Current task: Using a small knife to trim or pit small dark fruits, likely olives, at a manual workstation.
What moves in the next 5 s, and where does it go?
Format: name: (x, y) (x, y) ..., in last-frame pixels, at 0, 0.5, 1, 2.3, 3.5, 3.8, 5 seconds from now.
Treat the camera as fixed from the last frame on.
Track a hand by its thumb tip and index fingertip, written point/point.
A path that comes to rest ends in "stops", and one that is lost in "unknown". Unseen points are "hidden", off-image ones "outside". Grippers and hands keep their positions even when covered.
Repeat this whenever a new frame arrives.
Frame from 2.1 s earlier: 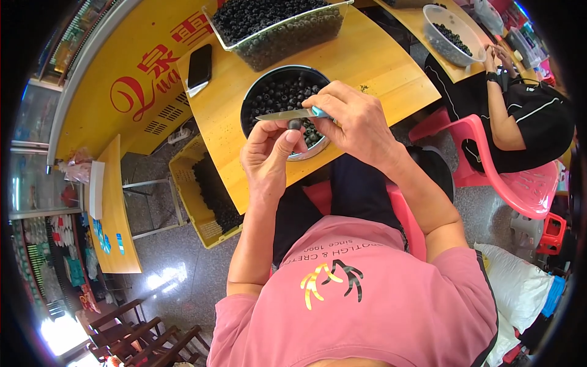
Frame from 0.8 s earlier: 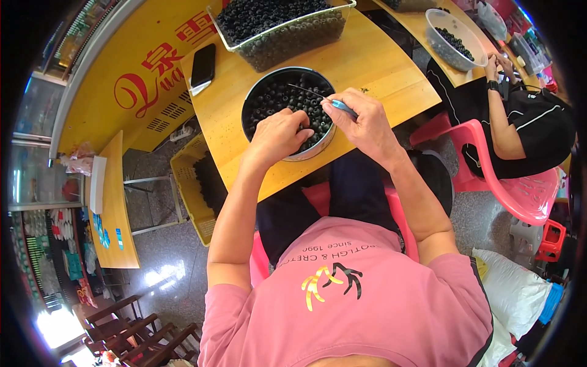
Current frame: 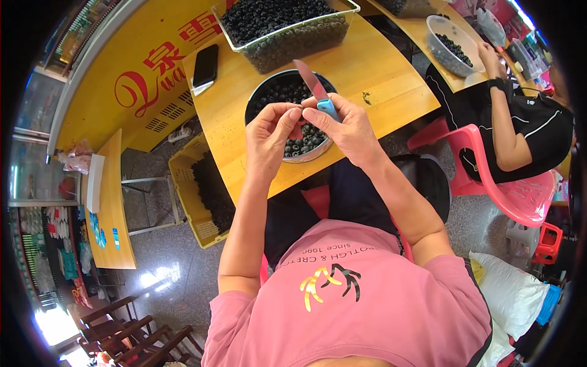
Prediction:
small knife with blue handle: (320, 94) (326, 92) (318, 91) (314, 102) (305, 110) (318, 102) (300, 116)
small dark olive: (302, 112) (304, 113) (299, 114) (299, 117) (299, 124) (294, 119) (293, 112)
left hand: (297, 111)/(300, 107) (304, 120)/(303, 110) (299, 121)/(296, 110) (299, 126)/(297, 112) (298, 130)/(298, 121) (294, 126)/(294, 116) (290, 120)/(290, 110)
right hand: (310, 112)/(306, 105) (312, 109)/(308, 97) (312, 107)/(305, 100) (311, 117)/(313, 114) (320, 115)/(318, 106) (318, 113)/(320, 104) (313, 120)/(310, 108)

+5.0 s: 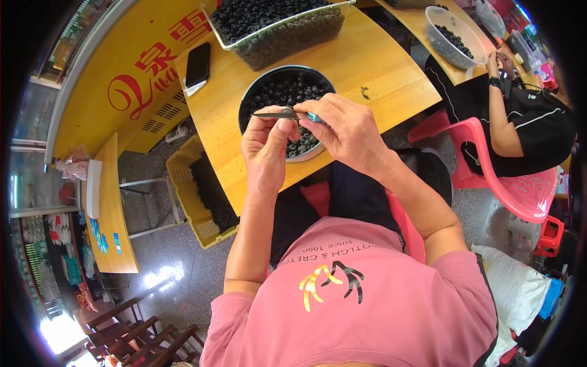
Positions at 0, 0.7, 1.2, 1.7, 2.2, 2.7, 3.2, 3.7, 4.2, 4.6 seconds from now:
small knife with blue handle: (295, 116) (305, 97) (303, 95) (295, 125) (331, 85) (331, 97) (321, 95) (321, 92) (317, 91) (297, 113)
small dark olive: (287, 112) (284, 119) (288, 120) (289, 124) hidden hidden hidden hidden hidden hidden
left hand: (285, 120)/(285, 110) (283, 127)/(282, 114) (288, 129)/(285, 113) (289, 133)/(288, 124) (183, 166)/(172, 160) (296, 136)/(289, 133) (299, 124)/(296, 111) (296, 118)/(288, 103) (295, 122)/(293, 111) (287, 116)/(284, 109)
right hand: (309, 119)/(305, 107) (308, 109)/(308, 97) (294, 110)/(297, 114) (309, 125)/(307, 117) (336, 96)/(337, 89) (336, 108)/(337, 101) (321, 108)/(321, 103) (307, 106)/(304, 107) (306, 107)/(303, 111) (310, 118)/(310, 107)

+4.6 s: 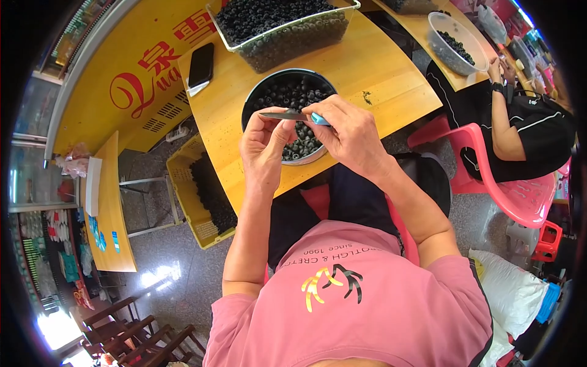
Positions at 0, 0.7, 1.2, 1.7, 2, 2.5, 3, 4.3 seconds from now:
small knife with blue handle: (301, 117) (306, 107) (307, 100) (320, 82) (340, 84) (349, 91) (324, 93) (317, 91)
small dark olive: (291, 113) (284, 131) (288, 124) (209, 142) hidden hidden hidden hidden
left hand: (291, 119)/(287, 112) (284, 136)/(281, 126) (287, 133)/(284, 116) (212, 149)/(206, 141) (227, 142)/(217, 128) (316, 123)/(314, 115) (300, 120)/(296, 108) (298, 122)/(293, 112)
right hand: (313, 121)/(314, 110) (320, 114)/(319, 105) (296, 119)/(299, 121) (312, 96)/(315, 98) (332, 94)/(333, 97) (341, 102)/(340, 103) (312, 105)/(306, 108) (304, 104)/(300, 106)

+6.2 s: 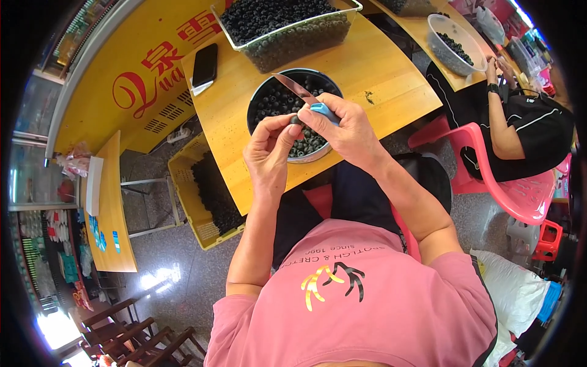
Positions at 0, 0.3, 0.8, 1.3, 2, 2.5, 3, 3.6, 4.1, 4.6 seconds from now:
small knife with blue handle: (311, 100) (305, 114) (304, 121) (296, 103) (300, 113) (352, 101) (348, 104) (345, 99) (326, 91) (314, 93)
small dark olive: (296, 120) (291, 117) (295, 117) (275, 125) (278, 136) hidden hidden hidden hidden hidden
left hand: (296, 128)/(293, 117) (290, 124)/(287, 115) (292, 126)/(291, 114) (277, 131)/(276, 124) (273, 142)/(265, 135) (261, 133)/(263, 127) (301, 132)/(294, 128) (302, 121)/(299, 114) (306, 116)/(305, 104) (298, 121)/(298, 112)
right hand: (304, 116)/(307, 118) (312, 119)/(316, 111) (317, 121)/(313, 110) (309, 111)/(307, 103) (291, 120)/(292, 134) (342, 107)/(338, 116) (337, 112)/(333, 118) (333, 107)/(329, 112) (316, 104)/(314, 107) (310, 109)/(311, 110)

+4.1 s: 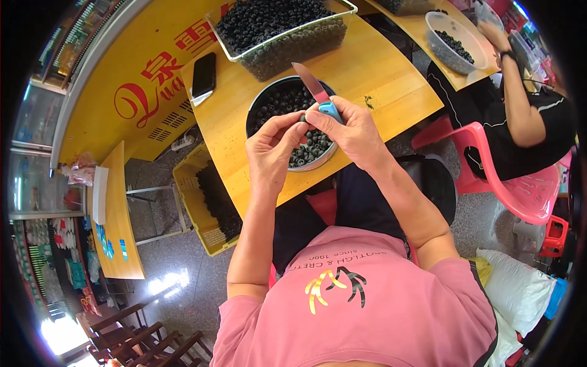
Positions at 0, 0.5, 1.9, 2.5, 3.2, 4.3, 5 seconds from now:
small knife with blue handle: (323, 100) (310, 103) (303, 114) (305, 110) (301, 132) (333, 111) (317, 113)
small dark olive: (304, 118) (298, 125) (285, 132) (291, 132) (292, 129) hidden hidden
left hand: (304, 126)/(303, 113) (296, 132)/(296, 122) (285, 140)/(282, 122) (292, 142)/(289, 128) (291, 136)/(290, 127) (299, 139)/(291, 135) (291, 110)/(295, 109)
right hand: (313, 114)/(311, 116) (307, 119)/(309, 120) (293, 136)/(298, 130) (298, 124)/(300, 129) (316, 132)/(314, 124) (337, 118)/(340, 111) (313, 122)/(315, 109)

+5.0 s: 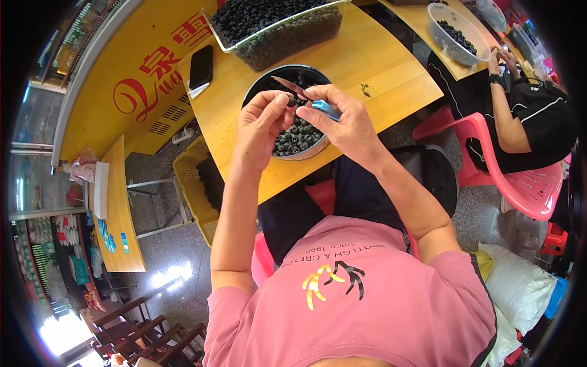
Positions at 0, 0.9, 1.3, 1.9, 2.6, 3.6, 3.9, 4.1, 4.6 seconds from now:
small knife with blue handle: (309, 100) (311, 85) (306, 87) (299, 114) (299, 109) (307, 94) (308, 93) (307, 92) (294, 115)
small dark olive: (292, 101) (295, 103) (293, 108) (290, 110) (295, 114) (291, 112) (292, 113) (291, 113) (287, 112)
left hand: (284, 98)/(288, 98) (296, 112)/(295, 99) (291, 117)/(292, 105) (290, 119)/(285, 108) (295, 122)/(291, 112) (294, 123)/(290, 109) (293, 122)/(288, 109) (287, 121)/(288, 111) (283, 119)/(284, 111)
right hand: (305, 110)/(307, 97) (301, 100)/(303, 103) (304, 99)/(306, 98) (315, 117)/(309, 102) (315, 114)/(309, 99) (300, 110)/(300, 112) (298, 103)/(293, 110) (298, 102)/(294, 112) (306, 116)/(302, 105)

